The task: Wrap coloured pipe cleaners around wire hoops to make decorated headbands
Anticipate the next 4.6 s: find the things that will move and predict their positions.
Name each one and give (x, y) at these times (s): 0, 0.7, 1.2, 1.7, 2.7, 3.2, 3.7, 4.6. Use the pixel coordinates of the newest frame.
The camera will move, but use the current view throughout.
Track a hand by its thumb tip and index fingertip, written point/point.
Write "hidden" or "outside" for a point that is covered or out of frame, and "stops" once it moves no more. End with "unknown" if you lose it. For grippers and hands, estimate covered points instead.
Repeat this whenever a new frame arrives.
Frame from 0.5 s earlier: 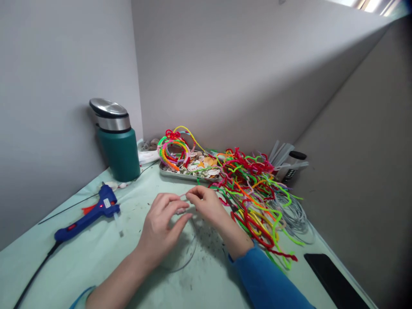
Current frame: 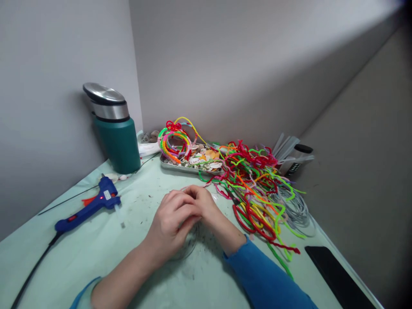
grey wire headband hoop: (185, 256) (181, 259) (183, 257) (180, 260) (180, 261) (181, 270) (182, 251) (175, 243)
pale pink pipe cleaner: (185, 188) (185, 189) (186, 188) (186, 190) (185, 193) (186, 197) (180, 191) (175, 189)
left hand: (197, 214)/(202, 216) (192, 207)/(193, 212) (197, 216)/(202, 219) (187, 202)/(189, 208) (184, 198)/(183, 203) (186, 197)/(185, 208) (176, 187)/(177, 191) (174, 188)/(174, 184)
right hand: (181, 198)/(179, 199) (182, 198)/(181, 201) (183, 204)/(182, 205) (179, 201)/(179, 205) (191, 194)/(190, 199) (192, 188)/(188, 182) (189, 198)/(190, 201) (183, 198)/(179, 199)

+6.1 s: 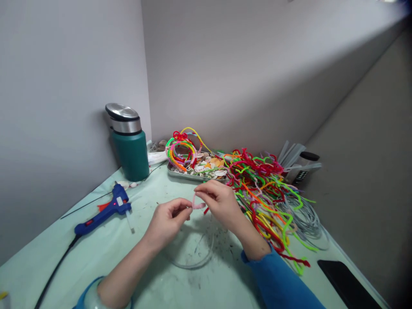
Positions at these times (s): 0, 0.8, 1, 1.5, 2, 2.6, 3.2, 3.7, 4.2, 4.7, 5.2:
grey wire headband hoop: (189, 265) (186, 253) (184, 251) (183, 245) (184, 249) (186, 260) (187, 256) (191, 268) (195, 261) (185, 250) (180, 244)
pale pink pipe cleaner: (196, 204) (191, 198) (186, 196) (184, 195) (185, 197) (188, 197) (191, 198) (201, 211) (200, 207) (188, 193) (183, 194)
left hand: (193, 209)/(195, 209) (186, 199)/(186, 201) (182, 197)/(182, 197) (182, 195)/(183, 194) (183, 197)/(181, 195) (185, 199)/(184, 201) (189, 200)/(187, 204) (194, 208)/(192, 215) (194, 210)/(194, 206) (181, 195)/(181, 195) (179, 194)/(180, 193)
right hand: (200, 193)/(195, 193) (203, 188)/(199, 192) (194, 199)/(189, 202) (193, 208)/(189, 206) (193, 209)/(192, 213) (194, 198)/(192, 202) (198, 194)/(194, 197) (199, 195)/(198, 200) (194, 205)/(196, 210) (204, 187)/(202, 192) (189, 210)/(188, 204)

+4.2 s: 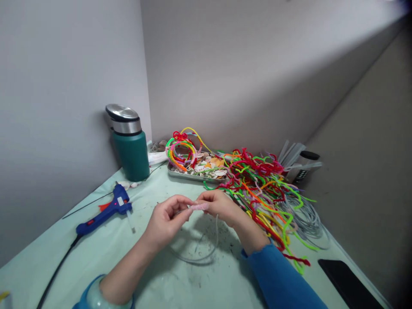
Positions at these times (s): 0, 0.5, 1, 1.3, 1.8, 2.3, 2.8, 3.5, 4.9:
grey wire headband hoop: (194, 260) (185, 249) (180, 243) (181, 244) (185, 248) (182, 250) (185, 249) (183, 248) (185, 251)
pale pink pipe cleaner: (200, 207) (187, 193) (183, 194) (183, 195) (187, 194) (183, 193) (186, 196) (186, 195) (190, 195)
left hand: (194, 209)/(193, 206) (181, 195)/(181, 194) (179, 194)/(180, 193) (180, 197)/(182, 193) (182, 197)/(183, 196) (179, 196)/(181, 194) (181, 198)/(184, 196) stops
right hand: (194, 204)/(196, 209) (204, 187)/(202, 191) (189, 210)/(188, 203) (189, 208)/(191, 211) (193, 195)/(196, 203) (184, 205)/(183, 209) (189, 198)/(186, 205) (187, 203)/(184, 209) (205, 185)/(201, 190)

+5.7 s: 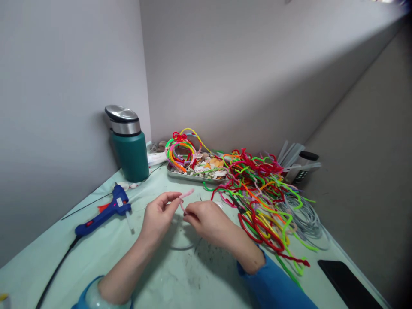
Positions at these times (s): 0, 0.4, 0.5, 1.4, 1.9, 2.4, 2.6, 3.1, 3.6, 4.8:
grey wire headband hoop: (183, 248) (185, 257) (185, 260) (196, 271) (185, 254) (183, 248) (182, 251) (185, 253) (193, 266) (184, 251)
pale pink pipe cleaner: (185, 197) (184, 201) (185, 201) (204, 217) (187, 195) (186, 196) (187, 197) (188, 199) (202, 212) (188, 196)
left hand: (183, 197)/(181, 195) (184, 199)/(182, 200) (185, 200)/(184, 201) (197, 217)/(197, 213) (182, 197)/(181, 198) (183, 197)/(183, 197) (183, 198)/(183, 194) (185, 199)/(186, 200) (194, 212)/(196, 214) (182, 197)/(182, 199)
right hand: (187, 218)/(190, 223) (188, 205)/(186, 208) (190, 201)/(188, 203) (197, 211)/(200, 216) (197, 194)/(193, 199) (189, 216)/(188, 217) (189, 213)/(188, 220) (194, 202)/(192, 209) (199, 198)/(199, 201) (196, 198)/(192, 200)

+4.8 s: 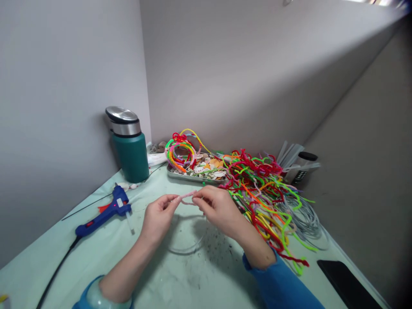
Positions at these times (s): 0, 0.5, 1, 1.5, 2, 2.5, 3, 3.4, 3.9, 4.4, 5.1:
grey wire headband hoop: (184, 251) (184, 255) (185, 255) (190, 271) (194, 268) (191, 258) (184, 253) (182, 252) (188, 271) (192, 286) (191, 264)
pale pink pipe cleaner: (188, 197) (190, 200) (189, 199) (200, 213) (206, 217) (200, 207) (188, 198) (189, 198) (189, 203) (203, 220) (203, 211)
left hand: (182, 197)/(181, 199) (185, 200)/(184, 205) (185, 200)/(184, 202) (194, 213)/(197, 217) (197, 217)/(197, 212) (191, 206)/(191, 208) (183, 198)/(182, 202) (181, 199)/(184, 200) (189, 204)/(189, 206) (197, 219)/(200, 222) (194, 210)/(196, 211)
right hand: (195, 199)/(191, 200) (195, 214)/(195, 219) (195, 210)/(194, 217) (198, 200)/(196, 205) (198, 208)/(202, 214) (203, 196)/(202, 198) (194, 209)/(190, 211) (192, 218)/(194, 223) (194, 203)/(195, 208) (198, 201)/(197, 205) (202, 200)/(202, 203)

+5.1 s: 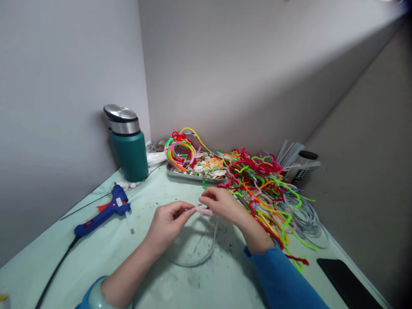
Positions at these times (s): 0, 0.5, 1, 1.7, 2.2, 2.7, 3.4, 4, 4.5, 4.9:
grey wire headband hoop: (192, 264) (186, 260) (184, 256) (187, 256) (195, 260) (188, 255) (184, 253) (189, 273) (195, 269) (194, 261)
pale pink pipe cleaner: (203, 210) (189, 201) (191, 198) (192, 204) (204, 213) (197, 200) (192, 197) (195, 206) (207, 216) (207, 212)
left hand: (195, 210)/(196, 210) (186, 199)/(185, 203) (184, 200)/(185, 198) (191, 205)/(194, 207) (197, 214)/(196, 208) (187, 201)/(188, 202) (185, 198)/(186, 201) (192, 208)/(192, 211) (198, 216)/(197, 210) (194, 207)/(195, 208)
right hand: (202, 199)/(203, 202) (194, 207)/(192, 216) (192, 214)/(196, 220) (195, 201)/(194, 205) (199, 203)/(200, 208) (206, 187)/(202, 190) (192, 211)/(193, 213) (199, 201)/(198, 204) (200, 207)/(202, 214) (199, 206)/(200, 216)

